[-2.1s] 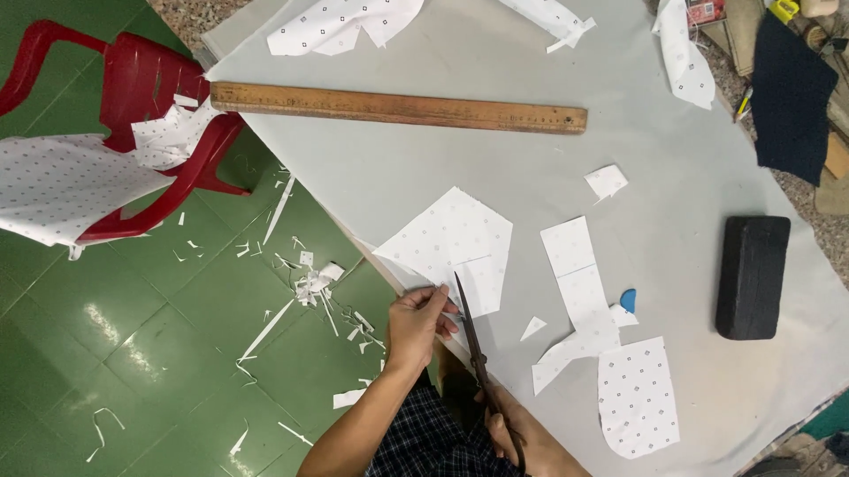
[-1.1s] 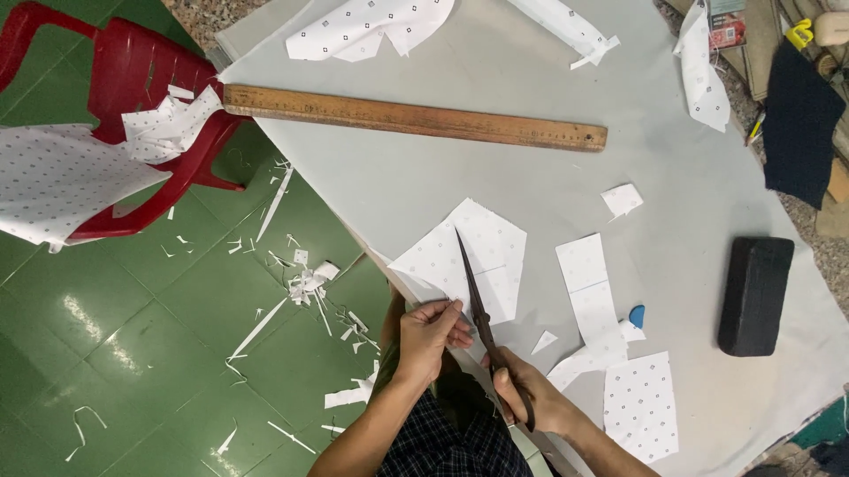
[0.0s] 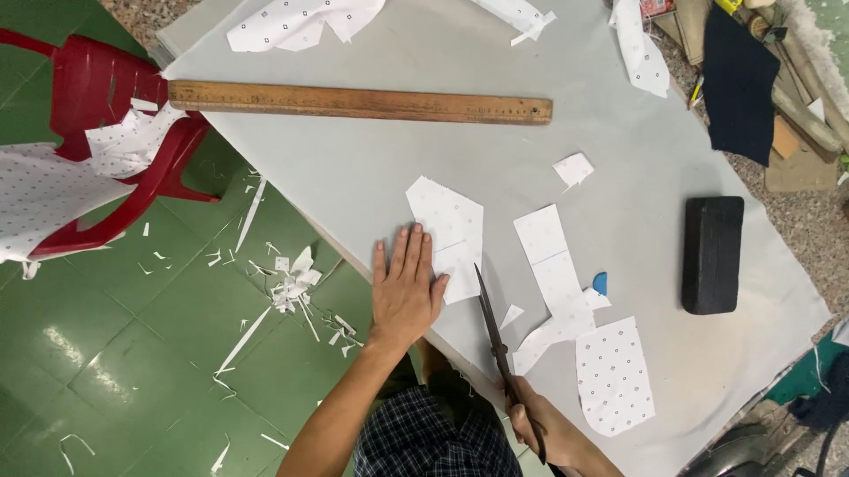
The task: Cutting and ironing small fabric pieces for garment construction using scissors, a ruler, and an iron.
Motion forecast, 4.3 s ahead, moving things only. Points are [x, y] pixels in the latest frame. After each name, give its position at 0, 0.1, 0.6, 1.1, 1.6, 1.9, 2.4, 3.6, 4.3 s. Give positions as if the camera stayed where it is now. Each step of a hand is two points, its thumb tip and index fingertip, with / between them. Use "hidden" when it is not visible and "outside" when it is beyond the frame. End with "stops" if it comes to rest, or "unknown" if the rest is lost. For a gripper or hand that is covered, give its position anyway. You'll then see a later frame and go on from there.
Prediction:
large dark tailor's scissors: [500, 351] [496, 347] [496, 339] [486, 312] [483, 286] [480, 266] [523, 328] [631, 366] [640, 230]
white fabric piece with one blue line: [447, 238] [446, 239] [446, 238] [445, 238] [446, 238] [445, 241] [429, 246] [359, 181] [359, 181]
white fabric strip with crossed blue lines: [549, 257] [549, 257] [549, 257] [549, 257] [549, 257] [549, 257] [549, 257] [538, 256] [501, 270]
irregular white fabric scrap: [556, 329] [556, 329] [556, 329] [556, 329] [556, 329] [556, 329] [556, 329] [556, 329] [559, 353]
left hand: [448, 275]/[428, 232] [447, 275]/[428, 233] [447, 275]/[428, 233] [447, 274]/[427, 233] [446, 273]/[428, 233] [446, 276]/[428, 234] [428, 295]/[412, 244] [530, 313]/[531, 261] [460, 261]/[464, 243]
right hand: [510, 406]/[493, 394] [508, 402]/[489, 391] [504, 397]/[490, 385] [498, 367]/[482, 363] [497, 339]/[481, 333] [492, 320]/[488, 320] [546, 382]/[531, 375] [594, 410]/[606, 390] [583, 301]/[596, 267]

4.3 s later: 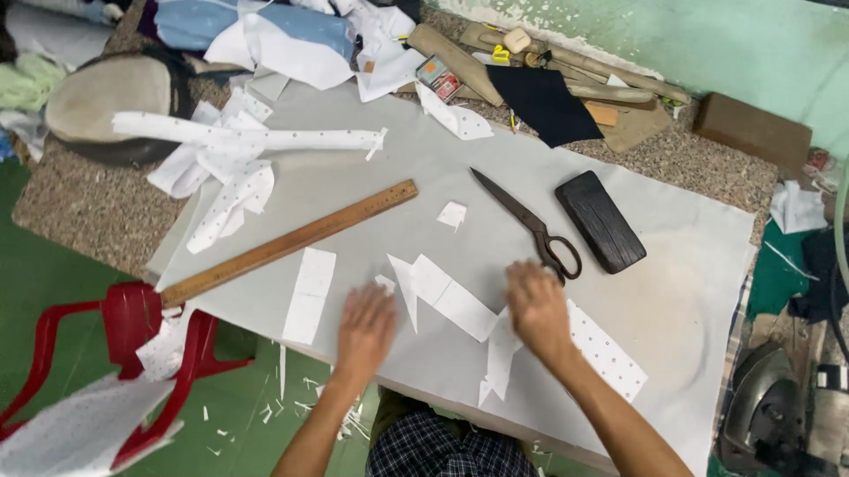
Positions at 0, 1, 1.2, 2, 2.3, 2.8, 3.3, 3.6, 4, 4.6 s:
long wooden ruler: [292, 244] [208, 261] [352, 383] [433, 322] [436, 322] [435, 323] [439, 325] [432, 327] [275, 326] [302, 303]
blue tailor's chalk: [524, 282] [524, 282] [522, 284] [487, 296] [447, 285] [414, 268] [428, 293] [502, 351] [541, 339] [481, 388]
irregular white fabric scrap: [501, 351] [574, 368] stops
left hand: [397, 315]/[396, 299] [240, 281]/[230, 279] [353, 376]/[359, 376] [431, 320]/[431, 324] [429, 319]/[431, 324] [433, 319]/[436, 329] [437, 319]/[438, 329] [432, 323]/[431, 339] [274, 326]/[302, 318] [341, 302]/[350, 277]
right hand: [518, 301]/[508, 269] [545, 326]/[550, 322] [518, 293]/[534, 273] [490, 301]/[494, 297] [455, 294]/[454, 279] [420, 275]/[415, 261] [436, 301]/[429, 289] [511, 364]/[497, 345] [541, 347]/[537, 337] [476, 392]/[477, 391]

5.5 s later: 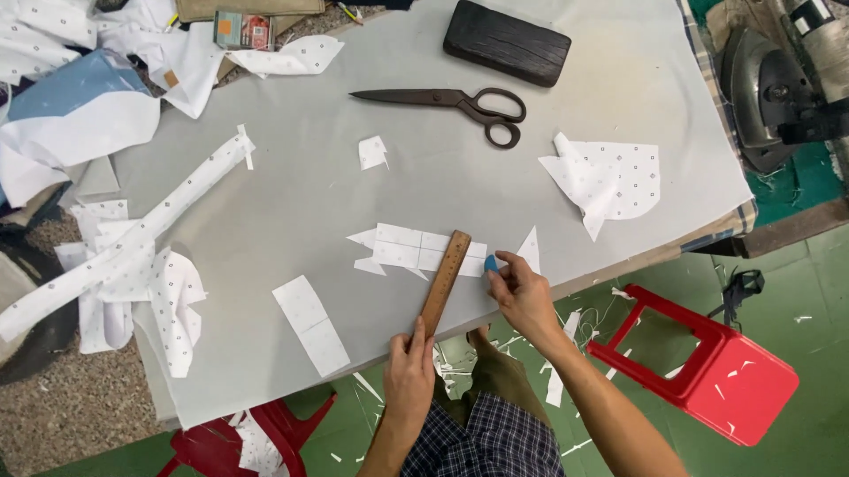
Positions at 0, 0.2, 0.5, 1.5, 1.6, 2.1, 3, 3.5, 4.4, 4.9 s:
long wooden ruler: [405, 391] [423, 395] [425, 396] [294, 239] [306, 223] [311, 219] [302, 208] [373, 316] [385, 326] [265, 266]
blue tailor's chalk: [491, 264] [479, 258] [476, 251] [533, 304] [517, 313] [417, 275] [438, 271] [430, 250] [407, 269] [470, 216]
left hand: [434, 345]/[422, 320] [449, 351]/[433, 327] [450, 351]/[435, 328] [350, 249]/[369, 238] [356, 239]/[374, 231] [357, 233]/[376, 226] [355, 218]/[371, 203] [390, 274]/[383, 250] [394, 289]/[385, 267] [273, 242]/[261, 223]
right hand: [492, 275]/[496, 256] [482, 266]/[482, 252] [478, 259]/[477, 245] [532, 316]/[535, 305] [513, 323]/[517, 316] [412, 278]/[417, 273] [436, 278]/[442, 273] [435, 260]/[437, 244] [409, 276]/[408, 265] [482, 206]/[489, 196]

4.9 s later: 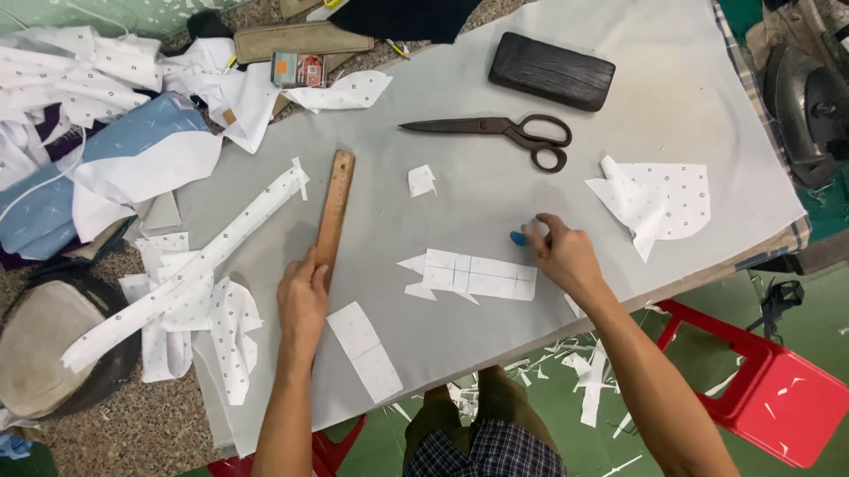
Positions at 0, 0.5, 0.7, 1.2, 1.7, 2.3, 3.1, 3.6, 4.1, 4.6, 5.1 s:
large dark tailor's scissors: [504, 127] [507, 135] [551, 189] [603, 340] [522, 375] [454, 356] [532, 350] [552, 348] [585, 313] [543, 152] [547, 144]
long wooden ruler: [316, 291] [295, 301] stops
white fabric piece with one blue line: [365, 351] [365, 351] [365, 351] [365, 351] [365, 351] [365, 351] [365, 351] [357, 328] [378, 285] [375, 288] [368, 365]
white fabric strip with crossed blue lines: [479, 276] [477, 276] [477, 276] [501, 276] [389, 310] [396, 319] [402, 302] [396, 294] [414, 310] [407, 311] [402, 338]
left hand: [325, 268]/[314, 250] [505, 315]/[500, 281] [514, 317]/[498, 277] [498, 280]/[484, 275] [366, 317]/[376, 300] [393, 328]/[400, 327] [394, 315]/[399, 310] [376, 335]/[342, 344] [400, 296]/[364, 299] [395, 303]/[387, 305] [387, 356]/[378, 353]
right hand: [531, 229]/[536, 219] [529, 164]/[517, 137] [556, 226]/[562, 199] [599, 404]/[582, 372] [527, 437]/[522, 414] [466, 413]/[464, 399] [533, 408]/[536, 388] [575, 397]/[575, 384] [585, 362]/[590, 337] [553, 196]/[554, 174] [635, 230]/[652, 189]

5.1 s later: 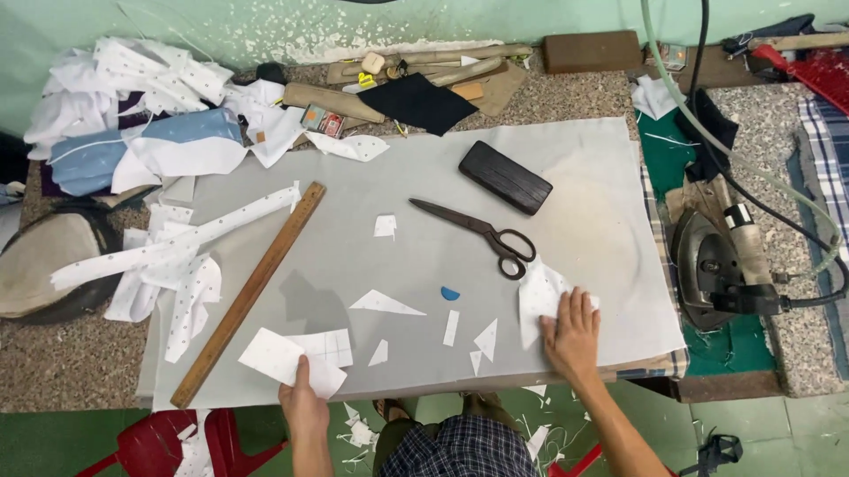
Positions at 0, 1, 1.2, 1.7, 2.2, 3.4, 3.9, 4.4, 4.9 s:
white fabric piece with one blue line: [285, 360] [251, 392] [270, 387] [205, 446] [120, 406] [338, 311] [292, 298] [291, 290] [291, 289]
white fabric strip with crossed blue lines: [322, 348] [289, 392] [310, 385] [253, 427] [163, 404] [348, 346] [362, 319] stops
dotted fabric panel: [194, 303] [194, 303] [194, 303] [194, 303] [260, 307] [342, 307] stops
left hand: [303, 357]/[299, 355] [264, 397]/[264, 385] [284, 390]/[281, 379] [212, 453]/[223, 456] [121, 413]/[134, 405] [340, 321]/[345, 311] [286, 305]/[286, 303] [320, 327]/[322, 315] [318, 326]/[317, 315]
right hand: [539, 319]/[562, 291] [348, 427]/[334, 396] [362, 322]/[359, 301] [236, 279]/[250, 268] [272, 289]/[279, 289] [358, 342]/[362, 331] [366, 336]/[373, 338] [364, 341]/[378, 341] [368, 338]/[383, 341]

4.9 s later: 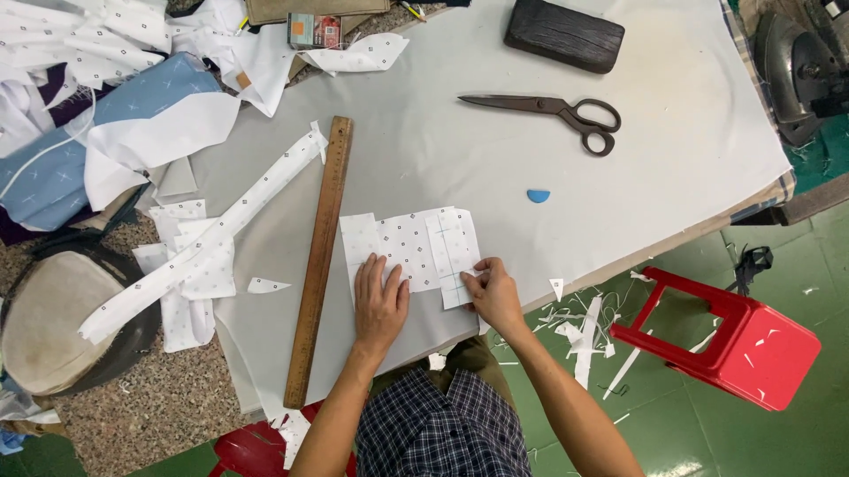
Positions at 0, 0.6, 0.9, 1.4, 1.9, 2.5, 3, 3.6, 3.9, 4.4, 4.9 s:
large dark tailor's scissors: [557, 107] [557, 107] [557, 107] [557, 107] [557, 107] [557, 107] [558, 110] [638, 146] [698, 223] [691, 293] [655, 262]
white fabric strip with crossed blue lines: [451, 258] [452, 257] [452, 258] [453, 258] [452, 260] [570, 242] [594, 214] [592, 217] stops
left hand: [405, 280]/[400, 269] [406, 280]/[399, 268] [406, 280]/[399, 268] [405, 280]/[398, 268] [405, 282]/[399, 271] [526, 252]/[526, 256] [563, 245]/[561, 246] [569, 273]/[556, 260] [577, 270]/[557, 249] stops
right hand: [462, 273]/[476, 271] [462, 274]/[476, 271] [462, 274]/[476, 271] [460, 277]/[474, 274] [460, 280]/[474, 276] [594, 235]/[591, 222] [600, 131]/[587, 116] [665, 183]/[657, 159] [712, 272]/[693, 257] [720, 333]/[697, 329] [687, 303]/[650, 299]

